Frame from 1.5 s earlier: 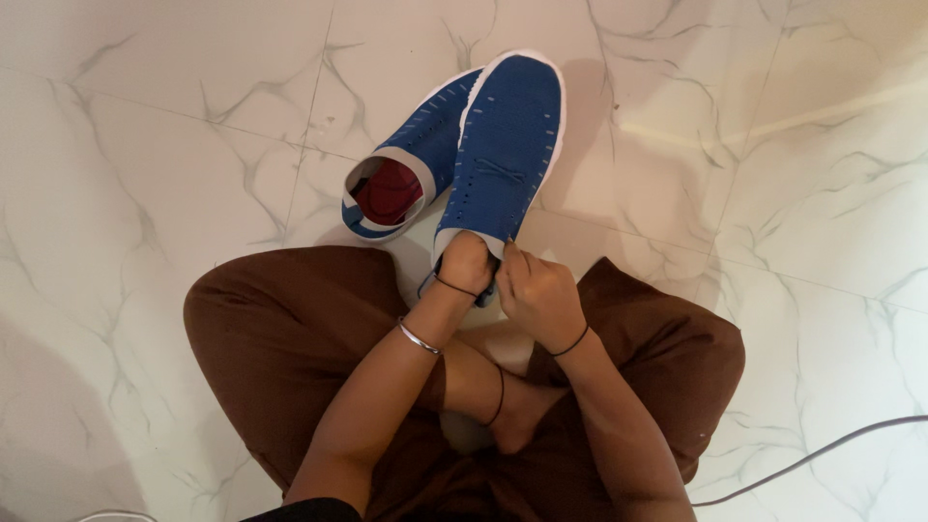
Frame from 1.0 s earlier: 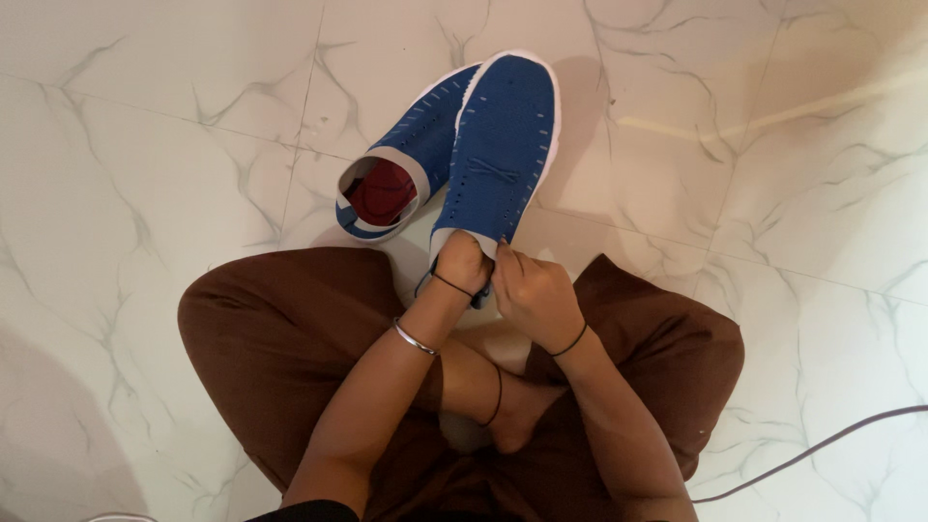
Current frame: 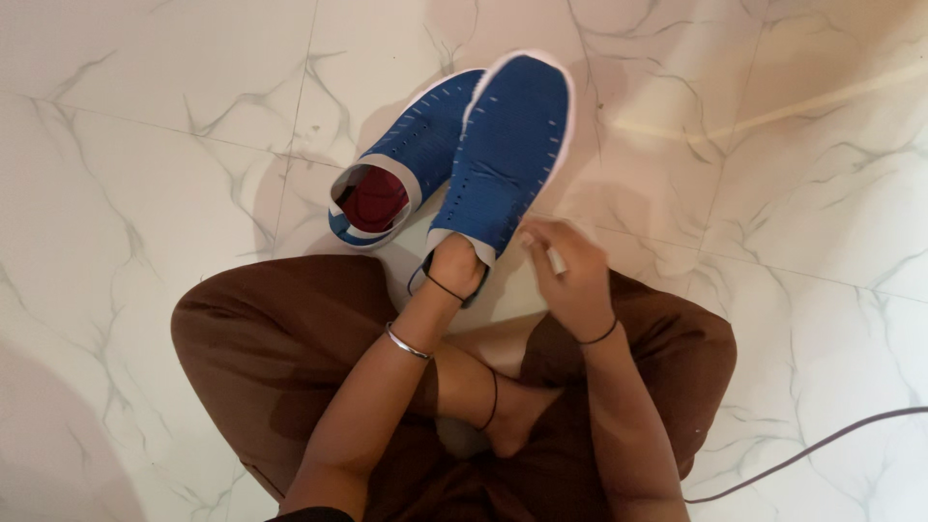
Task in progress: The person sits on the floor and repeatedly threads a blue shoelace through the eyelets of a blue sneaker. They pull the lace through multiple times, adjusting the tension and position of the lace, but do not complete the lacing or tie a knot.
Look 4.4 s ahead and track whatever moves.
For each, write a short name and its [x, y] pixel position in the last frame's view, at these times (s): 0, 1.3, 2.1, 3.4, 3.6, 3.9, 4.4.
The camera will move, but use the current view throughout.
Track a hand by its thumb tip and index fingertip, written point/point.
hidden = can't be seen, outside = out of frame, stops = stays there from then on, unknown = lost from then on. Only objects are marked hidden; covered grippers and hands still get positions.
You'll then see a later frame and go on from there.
blue sneaker with white sole: [500, 168] [510, 173] [515, 191] [523, 187] [549, 192] [550, 183] [550, 183]
blue shoelace: [496, 175] [551, 205] [660, 209] [620, 206] [561, 236] [575, 237] [563, 238]
left hand: [485, 245]/[494, 216] [497, 246]/[503, 217] [504, 231]/[505, 214] [513, 293]/[514, 293] [516, 307]/[523, 301] [513, 299]/[525, 293] [508, 235]/[516, 234]
right hand: [519, 243]/[520, 224] [581, 214]/[581, 214] [853, 250]/[842, 246] [540, 228]/[529, 195] [581, 226]/[569, 187] [534, 292]/[519, 257] [606, 248]/[599, 252]

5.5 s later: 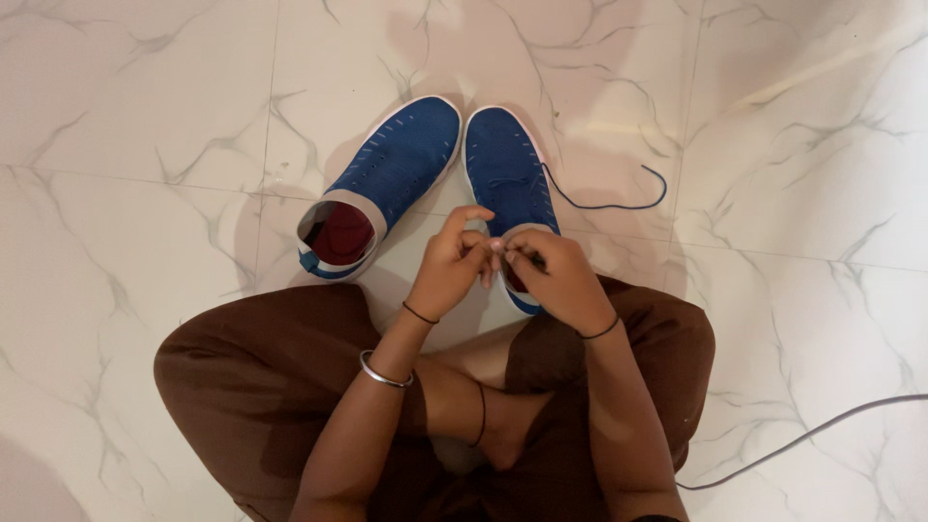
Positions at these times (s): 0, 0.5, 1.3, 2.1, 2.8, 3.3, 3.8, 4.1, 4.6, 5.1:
blue sneaker with white sole: [512, 200] [513, 204] [514, 214] [538, 192] [540, 187] [538, 188] [559, 190] [513, 195] [525, 217] [509, 231]
blue shoelace: [508, 246] [591, 210] [588, 232] [606, 204] [605, 203] [602, 204] [609, 207] [542, 212] [474, 210] [489, 213]
left hand: [498, 243]/[495, 221] [510, 250]/[492, 224] [501, 262]/[483, 209] [500, 269]/[500, 198] [508, 272]/[498, 197] [510, 271]/[498, 198] [514, 270]/[513, 204] [486, 223]/[474, 221] [395, 216]/[395, 213] [389, 218]/[365, 192]
right hand: [512, 252]/[511, 252] [522, 254]/[531, 253] [509, 230]/[500, 223] [517, 228]/[511, 222] [519, 219]/[513, 209] [519, 218]/[515, 205] [538, 216]/[531, 209] [509, 229]/[500, 220] [516, 233]/[511, 216] [571, 229]/[578, 219]

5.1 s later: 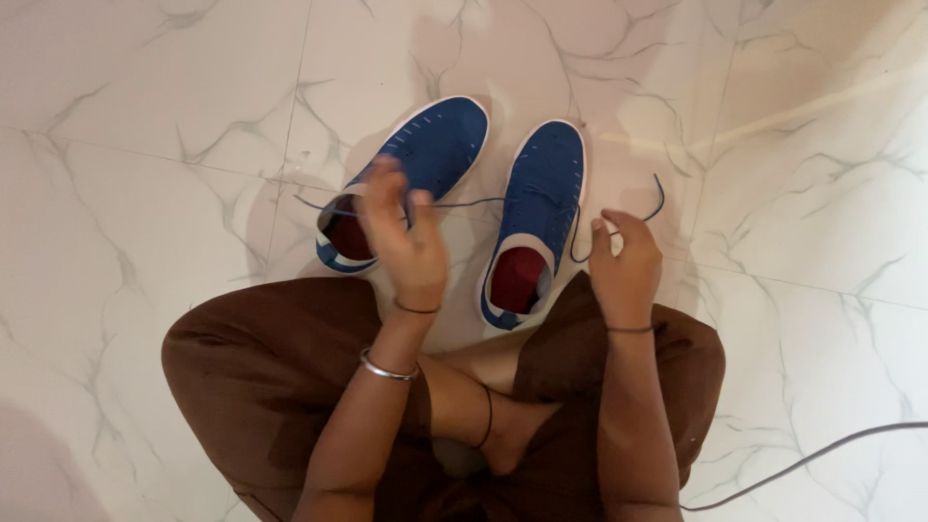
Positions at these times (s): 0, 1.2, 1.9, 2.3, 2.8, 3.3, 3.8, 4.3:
blue sneaker with white sole: [535, 222] [535, 222] [541, 218] [536, 214] [562, 228] [567, 232] [582, 233] [582, 233]
blue shoelace: [522, 200] [600, 220] [591, 211] [583, 200] [579, 217] [584, 218] [615, 248] [648, 235]
left hand: [425, 199]/[401, 172] [349, 187]/[316, 170] [536, 261]/[540, 257] [571, 295]/[541, 271] [600, 347]/[565, 279] [600, 351]/[567, 288] [599, 353]/[567, 288] [598, 354]/[571, 295]
right hand: [597, 223]/[603, 214] [818, 246]/[806, 237] [773, 220]/[761, 217] [645, 199]/[642, 187] [596, 217]/[590, 211] [614, 208]/[609, 202] [703, 230]/[709, 236] [551, 241]/[563, 224]

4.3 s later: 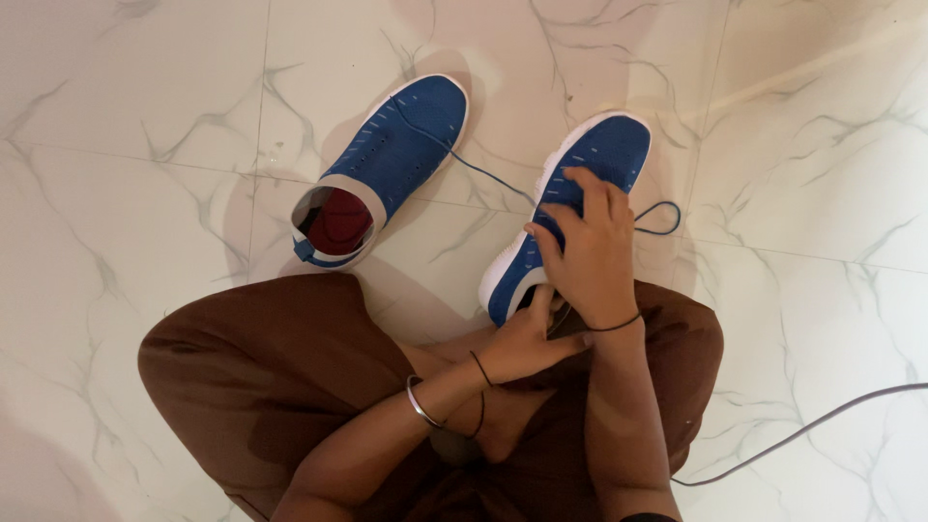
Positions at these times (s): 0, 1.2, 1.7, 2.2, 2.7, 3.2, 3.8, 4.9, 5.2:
blue sneaker with white sole: [568, 220] [517, 198] [508, 189] [517, 192] [505, 197] [511, 205] [509, 199] [502, 208] [508, 200]
blue shoelace: [638, 220] [565, 198] [556, 190] [560, 186] [550, 192] [567, 200] [601, 206] [663, 226] [664, 234]
left hand: [589, 344]/[562, 283] [524, 290]/[521, 242] [487, 256]/[483, 227] [487, 264]/[496, 234] [481, 251]/[483, 228] [488, 252]/[470, 201] [521, 258]/[513, 247] [487, 234]/[510, 237] [500, 244]/[529, 255]
right hand: [536, 231]/[548, 212] [519, 282]/[517, 240] [500, 248]/[491, 234] [505, 246]/[505, 235] [497, 262]/[499, 245] [450, 465]/[468, 462] [568, 225]/[589, 165] [844, 246]/[866, 217] [816, 227]/[846, 206]

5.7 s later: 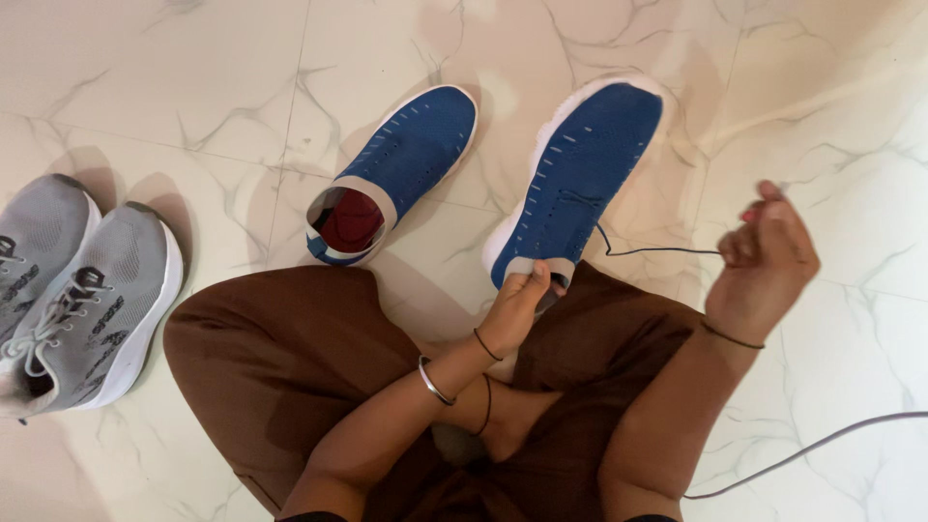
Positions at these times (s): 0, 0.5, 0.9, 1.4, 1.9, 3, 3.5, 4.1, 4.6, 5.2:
blue sneaker with white sole: [573, 191] [585, 202] [591, 206] [595, 213] [588, 206] [609, 236] [587, 252] [576, 246] [571, 241] [558, 236]
blue shoelace: [660, 249] [604, 217] [603, 226] [606, 229] [592, 224] [597, 264] [597, 264] [597, 264] [573, 247] [556, 232]
left hand: [540, 263]/[555, 290] [558, 268]/[576, 279] [577, 299]/[573, 281] [577, 303]/[572, 282] [574, 300]/[567, 278] [572, 318]/[584, 300] [577, 323]/[591, 293] [581, 316]/[582, 296] [584, 314]/[575, 290] [579, 302]/[568, 290]
right hand: [774, 213]/[759, 197] [609, 209]/[609, 195] [606, 230]/[606, 218] [601, 226]/[604, 217] [584, 231]/[587, 208] [718, 179]/[715, 161] [683, 185]/[681, 174] [647, 223]/[666, 205] [590, 252]/[588, 237] [560, 235]/[557, 225]

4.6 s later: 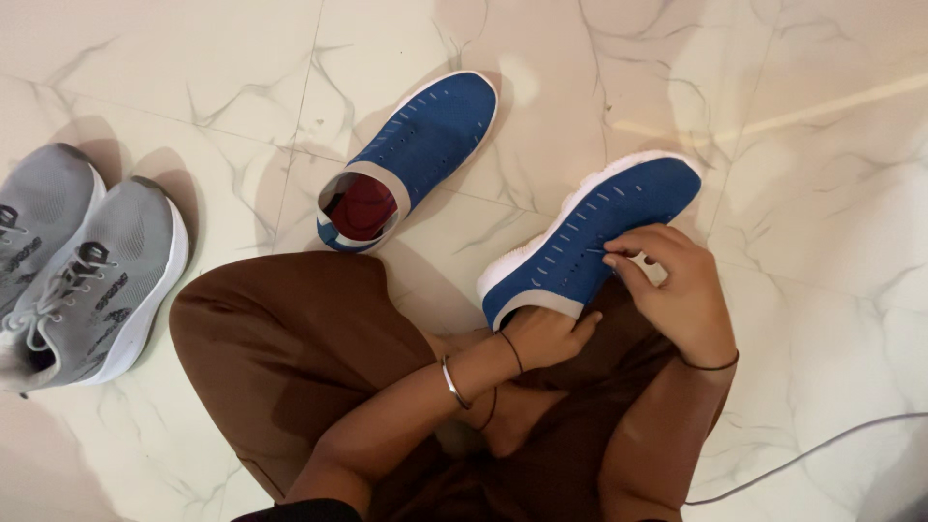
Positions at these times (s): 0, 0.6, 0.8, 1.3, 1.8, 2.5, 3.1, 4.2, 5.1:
blue sneaker with white sole: [587, 244] [574, 237] [551, 218] [521, 200] [521, 199] [520, 200] [538, 190] [535, 186] [537, 173]
blue shoelace: [605, 254] [588, 237] [585, 230] [579, 218] [575, 209] [581, 195] [587, 179] [586, 184] [579, 175]
left hand: [597, 318]/[588, 294] [592, 306]/[581, 292] [581, 293]/[574, 282] [564, 271]/[551, 254] [552, 253]/[547, 237] [538, 266]/[533, 254] [535, 241]/[512, 192] [518, 225]/[511, 181] [527, 240]/[521, 192]
right hand: [611, 257]/[610, 242] [582, 238]/[580, 228] [557, 227]/[549, 217] [525, 255]/[508, 209] [518, 228]/[507, 200] [526, 227]/[510, 203] [564, 254]/[554, 243] [523, 216]/[510, 213] [534, 193]/[518, 187]

